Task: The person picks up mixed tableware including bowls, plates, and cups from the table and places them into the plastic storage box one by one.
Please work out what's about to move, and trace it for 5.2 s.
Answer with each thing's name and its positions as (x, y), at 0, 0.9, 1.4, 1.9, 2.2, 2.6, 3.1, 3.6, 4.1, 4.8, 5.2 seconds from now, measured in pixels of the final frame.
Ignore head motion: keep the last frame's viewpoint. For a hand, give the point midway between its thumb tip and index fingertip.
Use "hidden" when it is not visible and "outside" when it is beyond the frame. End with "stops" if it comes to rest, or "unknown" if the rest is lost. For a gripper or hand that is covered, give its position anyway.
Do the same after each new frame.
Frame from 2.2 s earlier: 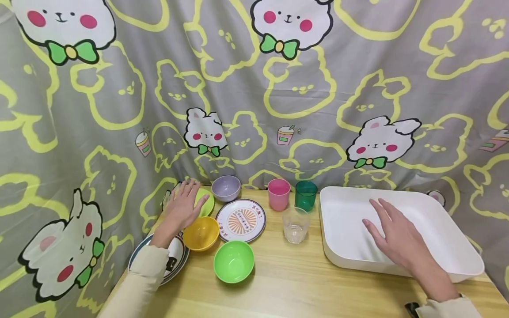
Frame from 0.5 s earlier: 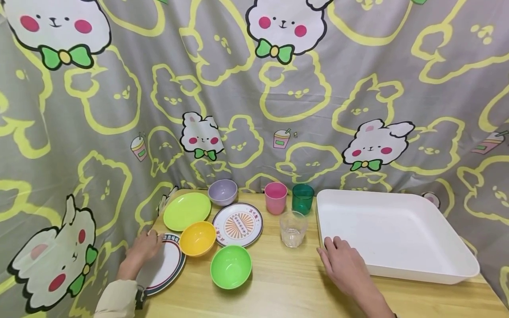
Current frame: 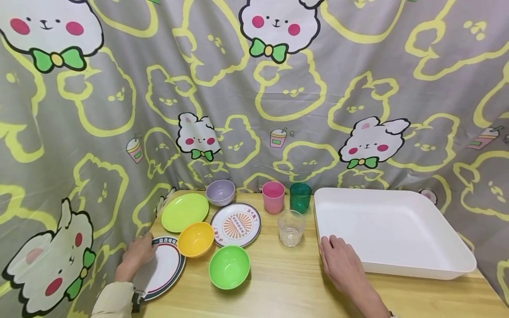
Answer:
white plate with dark teal rim: (157, 268) hidden hidden (136, 242) (147, 227) (170, 212) (204, 200) (235, 196) (268, 197) (297, 194) (297, 192)

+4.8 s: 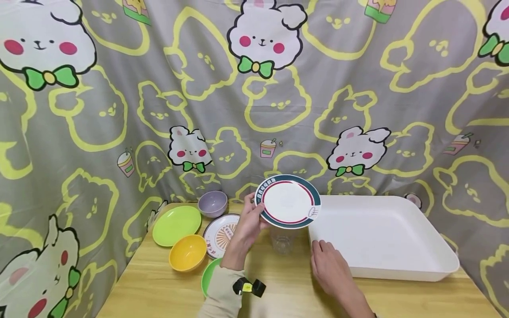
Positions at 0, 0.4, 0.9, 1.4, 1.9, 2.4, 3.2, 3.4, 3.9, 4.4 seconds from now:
white plate with dark teal rim: (287, 201) (287, 199) (291, 201) (297, 206) (302, 209) (301, 209) (325, 203) (335, 203) (359, 208) (379, 220)
left hand: (260, 198) (263, 201) (267, 202) (274, 206) (279, 212) (278, 210) (265, 209) (246, 205) (187, 204) (161, 208)
right hand: (314, 253) (313, 254) (319, 228) (330, 201) (328, 206) (328, 202) (352, 192) (362, 190) (383, 193) (393, 200)

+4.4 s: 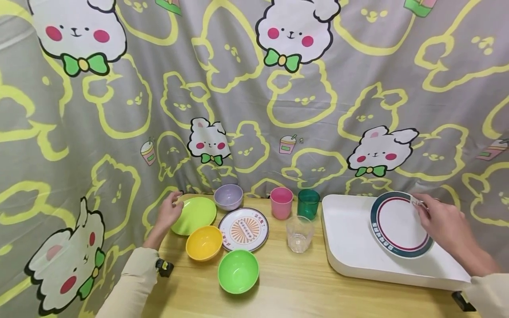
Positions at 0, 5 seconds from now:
white plate with dark teal rim: (402, 223) (408, 238)
lime green plate: (193, 216) (191, 202)
left hand: (180, 198) (165, 207)

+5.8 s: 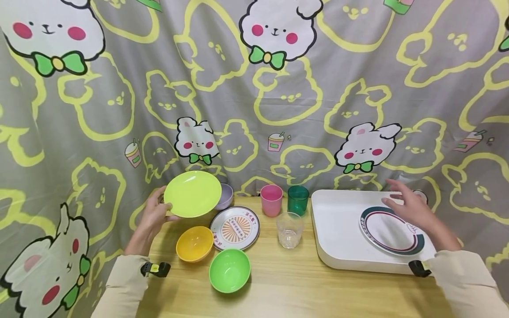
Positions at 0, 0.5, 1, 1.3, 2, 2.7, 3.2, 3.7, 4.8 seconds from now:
lime green plate: (192, 193) (205, 193) (217, 191) (223, 192) (241, 198) (257, 203) (265, 206) (271, 208) (298, 199)
left hand: (166, 197) (177, 194) (188, 193) (194, 194) (212, 197) (230, 201) (238, 202) (243, 205) (236, 205)
right hand: (386, 190) (376, 185) (359, 182) (347, 182) (312, 190) (292, 195) (289, 200) (294, 202) (322, 190)

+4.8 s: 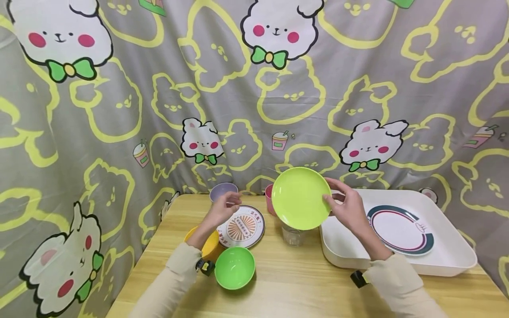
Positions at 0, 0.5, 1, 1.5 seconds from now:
lime green plate: (301, 198) (333, 194) (359, 199) (370, 200)
left hand: (240, 203) (221, 216) (219, 218) (221, 220)
right hand: (325, 189) (353, 178) (368, 177) (381, 179)

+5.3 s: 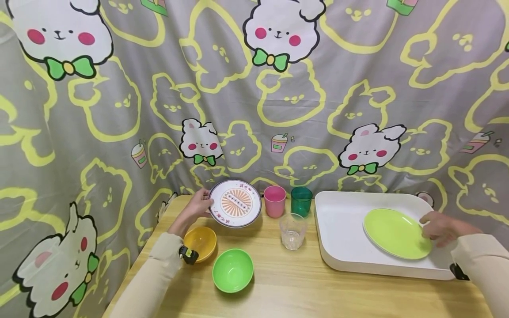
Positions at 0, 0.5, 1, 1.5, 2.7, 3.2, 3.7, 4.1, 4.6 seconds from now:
white plate with orange sunburst: (235, 202) (230, 199) (225, 194) (221, 189) (233, 189) (241, 190) (249, 192) (257, 194) (266, 198)
left hand: (212, 199) (207, 197) (201, 193) (196, 190) (207, 188) (215, 189) (224, 190) (231, 192) (239, 193)

